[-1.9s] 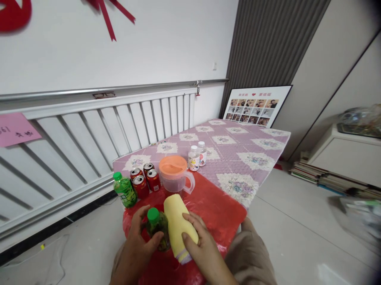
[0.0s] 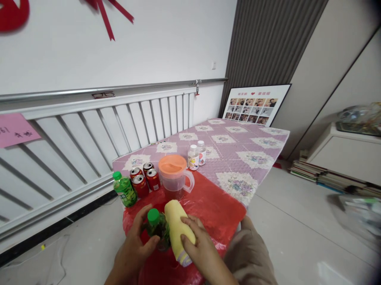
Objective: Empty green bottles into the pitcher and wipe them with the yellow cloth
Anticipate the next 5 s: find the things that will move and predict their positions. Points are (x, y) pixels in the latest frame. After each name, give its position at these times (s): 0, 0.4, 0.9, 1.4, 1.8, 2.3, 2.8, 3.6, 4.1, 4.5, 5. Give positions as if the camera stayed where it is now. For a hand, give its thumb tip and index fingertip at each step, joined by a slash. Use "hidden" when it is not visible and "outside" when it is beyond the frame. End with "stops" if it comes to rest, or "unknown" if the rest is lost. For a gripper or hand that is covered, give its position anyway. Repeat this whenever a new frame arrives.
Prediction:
yellow cloth: (179, 231) (174, 226) (179, 234) (174, 225) (178, 233) (175, 227) (176, 225) (177, 220) (177, 236) (170, 223) (177, 236)
right hand: (185, 235)/(180, 219) (184, 233)/(178, 213) (185, 239)/(179, 222) (182, 231)/(176, 214) (184, 237)/(178, 222) (182, 233)/(175, 217) (183, 232)/(177, 214) (182, 225)/(178, 209) (181, 238)/(176, 224) (178, 229)/(174, 210) (182, 239)/(177, 224)

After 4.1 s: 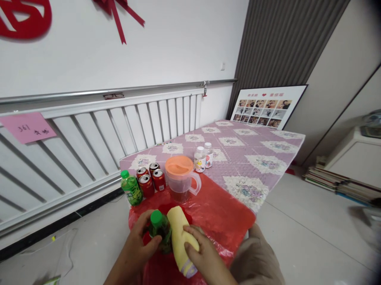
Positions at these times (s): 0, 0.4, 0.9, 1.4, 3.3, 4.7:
yellow cloth: (182, 240) (176, 226) (182, 239) (179, 230) (183, 237) (181, 226)
right hand: (187, 241)/(181, 226) (184, 232)/(180, 213) (188, 243)/(182, 227) (188, 239)/(182, 220) (190, 241)/(184, 225) (190, 234)/(184, 216)

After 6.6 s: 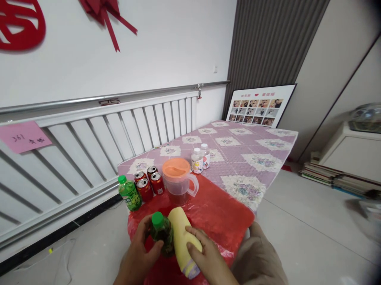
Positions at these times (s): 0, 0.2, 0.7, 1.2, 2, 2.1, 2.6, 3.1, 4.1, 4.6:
yellow cloth: (185, 241) (186, 236) (186, 237) (181, 231) (182, 231) (181, 232) (186, 227) (186, 235) stops
right hand: (189, 241)/(185, 227) (191, 238)/(186, 223) (190, 237)/(186, 223) (189, 234)/(184, 216) (190, 235)/(185, 216) (189, 236)/(184, 218) (192, 231)/(187, 214) (191, 236)/(186, 221) stops

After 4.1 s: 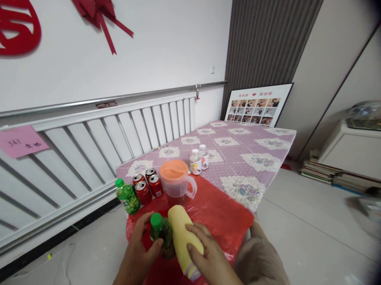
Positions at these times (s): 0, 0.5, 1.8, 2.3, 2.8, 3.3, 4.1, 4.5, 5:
yellow cloth: (185, 241) (184, 242) (178, 234) (185, 242) (183, 236) (180, 230) (182, 229) (180, 239) (175, 215)
left hand: (157, 236)/(151, 214) (157, 238)/(153, 217) (160, 237)/(154, 218) (157, 235)/(156, 216) (156, 236)/(156, 216) (162, 236)/(153, 218) (159, 240)/(156, 215) (161, 241)/(161, 216) (159, 241)/(158, 216)
right hand: (191, 244)/(185, 227) (189, 243)/(183, 227) (185, 239)/(180, 220) (189, 243)/(184, 227) (187, 238)/(182, 224) (187, 236)/(182, 217) (186, 229)/(182, 216) (187, 247)/(181, 227) (181, 215)/(177, 205)

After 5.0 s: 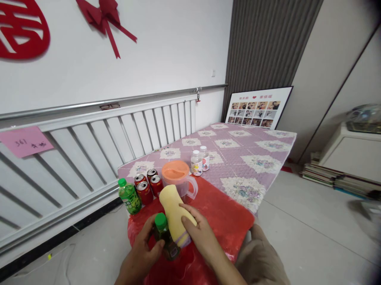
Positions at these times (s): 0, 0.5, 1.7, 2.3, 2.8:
yellow cloth: (176, 215) (188, 248) (182, 241) (181, 239) (187, 243)
right hand: (182, 214)/(179, 205) (192, 251)/(189, 238) (189, 250)/(183, 230) (189, 248)/(182, 227) (192, 249)/(187, 231)

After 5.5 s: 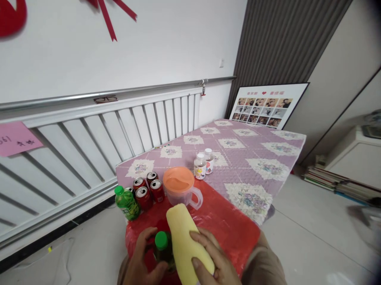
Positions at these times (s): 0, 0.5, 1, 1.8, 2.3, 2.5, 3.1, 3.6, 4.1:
yellow cloth: (188, 245) (188, 258) (182, 250) (181, 251) (189, 252) (181, 251) (191, 250) (186, 257) (182, 250)
right hand: (196, 258)/(190, 235) (195, 268)/(188, 250) (193, 266)/(186, 240) (191, 265)/(184, 240) (197, 261)/(190, 240) (193, 266)/(185, 240) (199, 258)/(192, 237) (193, 266)/(187, 248) (195, 262)/(192, 226)

